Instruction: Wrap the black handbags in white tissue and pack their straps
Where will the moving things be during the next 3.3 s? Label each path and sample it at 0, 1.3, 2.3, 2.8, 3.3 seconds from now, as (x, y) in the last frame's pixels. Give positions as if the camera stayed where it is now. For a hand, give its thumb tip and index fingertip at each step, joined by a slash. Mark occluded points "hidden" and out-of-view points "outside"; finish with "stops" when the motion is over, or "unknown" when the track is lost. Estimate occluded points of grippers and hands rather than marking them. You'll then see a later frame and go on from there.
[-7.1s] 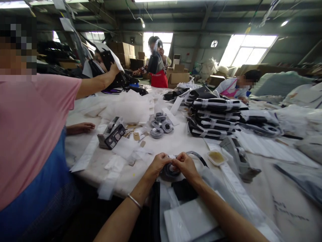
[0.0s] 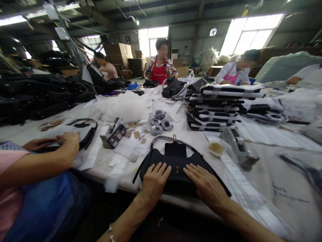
black handbag with gold clasp: (177, 171) (172, 165) (181, 166) (180, 163) (178, 162)
left hand: (164, 178)/(171, 168) (174, 184)/(177, 172) (167, 173)/(167, 161) (172, 177)/(172, 164) (172, 177)/(171, 164)
right hand: (197, 184)/(183, 171) (175, 168)/(170, 162) (183, 166)/(185, 166) (187, 171)/(180, 169) unknown

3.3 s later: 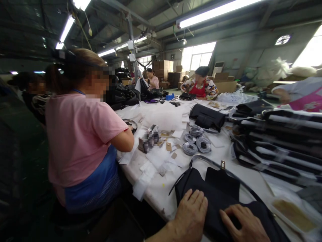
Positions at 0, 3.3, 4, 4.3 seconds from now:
black handbag with gold clasp: (219, 202) (212, 196) (224, 210) (223, 214)
white tissue sheet: hidden (191, 139) (227, 196) (226, 198)
left hand: (208, 218)/(208, 199) (213, 149)/(224, 142) (231, 219)/(244, 219) (234, 226)/(240, 223)

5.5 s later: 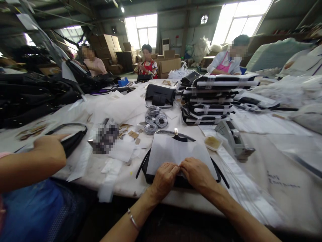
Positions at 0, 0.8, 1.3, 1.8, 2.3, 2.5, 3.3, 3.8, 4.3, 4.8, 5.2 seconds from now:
white tissue sheet: (180, 155) (178, 156) (177, 155) (175, 159) (178, 164) (178, 165) (179, 167) (179, 167) (175, 166) stops
left hand: (177, 171)/(181, 172) (175, 173)/(178, 175) (175, 162)/(175, 162) unknown
right hand: (182, 167)/(180, 170) (181, 167)/(179, 170) (179, 170)/(177, 170) (175, 149)/(175, 154) (176, 152)/(177, 151) (177, 149)/(181, 154) (179, 147)/(182, 155) (186, 141)/(184, 137) (179, 148)/(185, 158) (177, 151)/(183, 159) (176, 153)/(182, 161)

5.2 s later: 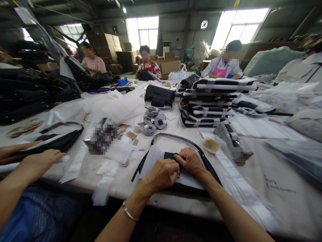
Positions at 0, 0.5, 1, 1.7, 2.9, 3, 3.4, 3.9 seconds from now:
left hand: (176, 171)/(178, 176) (182, 193)/(183, 177) (178, 190)/(183, 178) (178, 177)/(175, 171) (180, 180)/(176, 170) (180, 180)/(177, 171) (183, 183)/(178, 173) (185, 182)/(177, 171)
right hand: (175, 154)/(181, 163) (176, 154)/(182, 162) (174, 159)/(177, 164) (178, 168)/(176, 171) (178, 173)/(178, 176) (179, 173)/(178, 177) (179, 178)/(177, 180) (180, 175)/(180, 178)

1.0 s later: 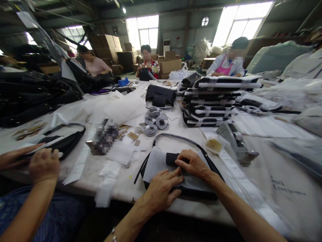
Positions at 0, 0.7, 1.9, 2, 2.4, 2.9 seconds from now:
left hand: (180, 192)/(185, 180) (180, 179)/(178, 173) (182, 181)/(179, 171) (183, 182)/(179, 172) (185, 185)/(181, 175) (187, 183)/(179, 173)
right hand: (176, 160)/(179, 165) (180, 169)/(178, 172) (181, 174)/(180, 178) (181, 174)/(181, 178) (181, 180)/(180, 181) (182, 176)/(183, 179)

